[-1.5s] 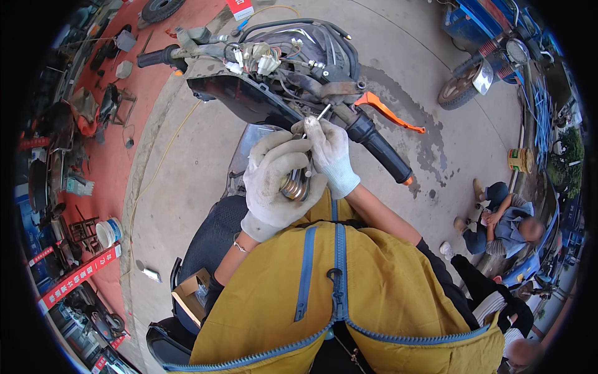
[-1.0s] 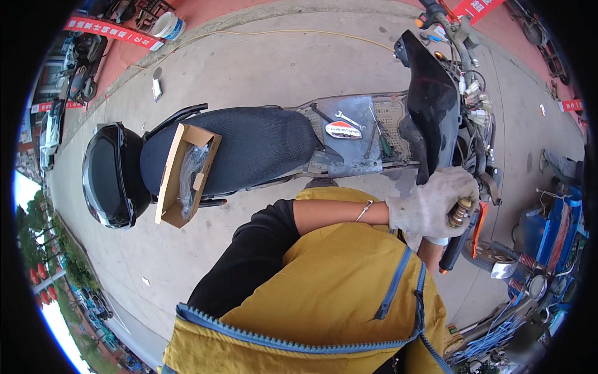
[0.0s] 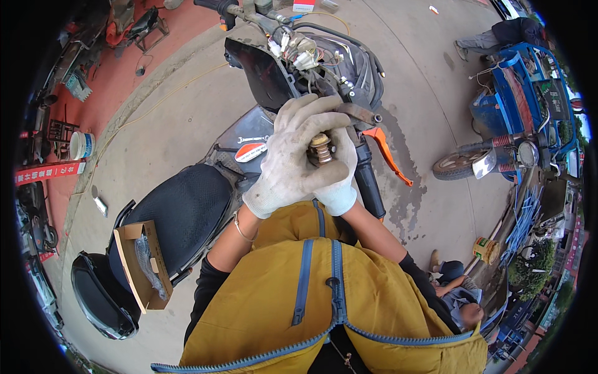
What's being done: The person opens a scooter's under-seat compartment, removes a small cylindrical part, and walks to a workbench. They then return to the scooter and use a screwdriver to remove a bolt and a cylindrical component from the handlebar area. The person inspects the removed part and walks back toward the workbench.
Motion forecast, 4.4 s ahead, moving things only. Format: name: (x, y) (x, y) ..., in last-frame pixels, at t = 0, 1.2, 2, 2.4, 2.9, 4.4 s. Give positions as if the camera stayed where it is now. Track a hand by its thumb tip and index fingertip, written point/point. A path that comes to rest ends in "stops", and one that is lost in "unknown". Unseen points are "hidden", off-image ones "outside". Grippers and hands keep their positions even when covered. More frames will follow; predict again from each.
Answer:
screwdriver with ribbed brass T-handle: (322, 151) (314, 151) (310, 155) (301, 151) (283, 131) (320, 150)
left hand: (337, 166)/(336, 124) (273, 108)/(307, 109) (286, 122)/(302, 114) (286, 130)/(293, 119) (282, 124)/(294, 115) (281, 102)/(306, 111)
right hand: (295, 154)/(310, 124) (292, 130)/(303, 106) (282, 135)/(284, 112) (274, 139)/(274, 119) (263, 133)/(269, 113) (300, 136)/(314, 117)

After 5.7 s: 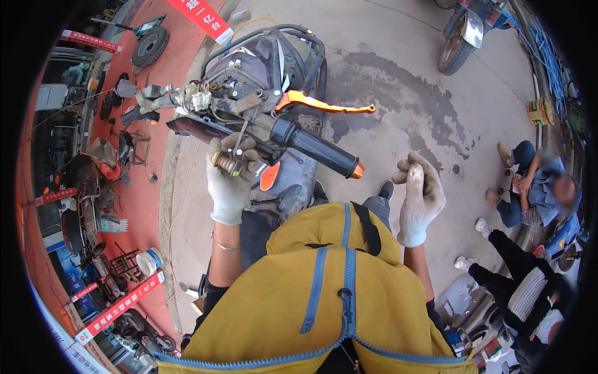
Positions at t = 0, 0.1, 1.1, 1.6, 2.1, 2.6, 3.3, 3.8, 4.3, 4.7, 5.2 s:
screwdriver with ribbed brass T-handle: (227, 164) (218, 166) (238, 167) (244, 188) (252, 201) (253, 182) hidden hidden hidden hidden hidden
left hand: (210, 147)/(235, 136) (204, 154)/(230, 139) (229, 180)/(232, 160) (241, 205)/(238, 207) (251, 206)/(250, 224) (261, 181)/(256, 208) (252, 183)/(251, 223) outside outside outside (174, 8)/(175, 6)
right hand: (416, 168)/(413, 154) (439, 167)/(435, 155) (442, 36)/(435, 40) outside outside outside outside outside outside outside outside

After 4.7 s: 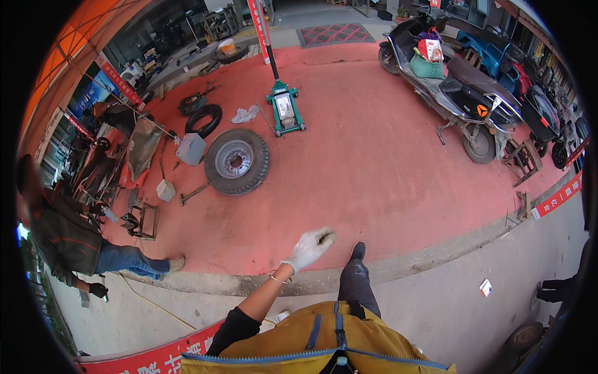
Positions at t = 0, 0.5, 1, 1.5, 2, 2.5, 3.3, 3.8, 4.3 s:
left hand: (328, 241)/(327, 240) (252, 232)/(255, 234) (304, 71)/(304, 74) (284, 83)/(285, 83) (281, 29)/(282, 31) (273, 35)/(273, 37) (248, 23)/(249, 24) (237, 22)/(238, 23) (243, 21)/(243, 23)
right hand: (404, 310)/(400, 312) (379, 100)/(377, 103) (389, 119)/(388, 123) (333, 33)/(332, 35) (346, 46)/(346, 45) (296, 14)/(296, 16) (279, 17)/(279, 17) (254, 10)/(254, 10) (251, 12)/(251, 14)

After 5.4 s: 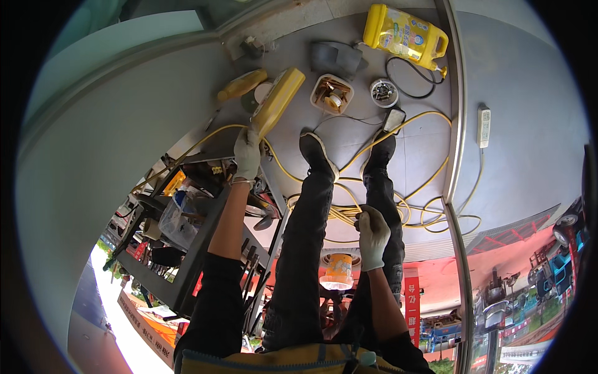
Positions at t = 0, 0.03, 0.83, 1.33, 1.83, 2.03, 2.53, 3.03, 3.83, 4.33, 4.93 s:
golden-yellow oil bottle: (277, 101) (279, 106) (246, 240) outside outside outside (426, 366) (435, 353) (437, 341) (442, 338) (424, 341)
left hand: (250, 122)/(259, 131) (251, 124)/(256, 133) (196, 278)/(138, 267) outside outside outside outside/(432, 372) (436, 359)/(439, 356) (439, 344)/(439, 343) (442, 342)/(444, 341) (426, 343)/(425, 343)
right hand: (365, 213)/(362, 207) (365, 214)/(362, 208) (416, 276)/(413, 267) outside/(401, 366) outside outside (426, 366)/(425, 364) (437, 351)/(432, 353) (439, 339)/(434, 340) (442, 337)/(439, 338) (426, 336)/(422, 338)

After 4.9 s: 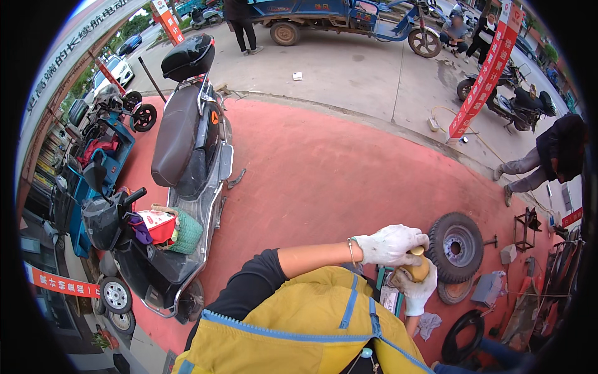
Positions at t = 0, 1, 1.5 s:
golden-yellow oil bottle: (417, 266) (479, 136) (503, 121)
left hand: (417, 261)/(421, 247) (480, 125)/(491, 125) (505, 122)/(506, 121)
right hand: (398, 272)/(421, 259) (473, 136)/(484, 142) (498, 123)/(506, 127)

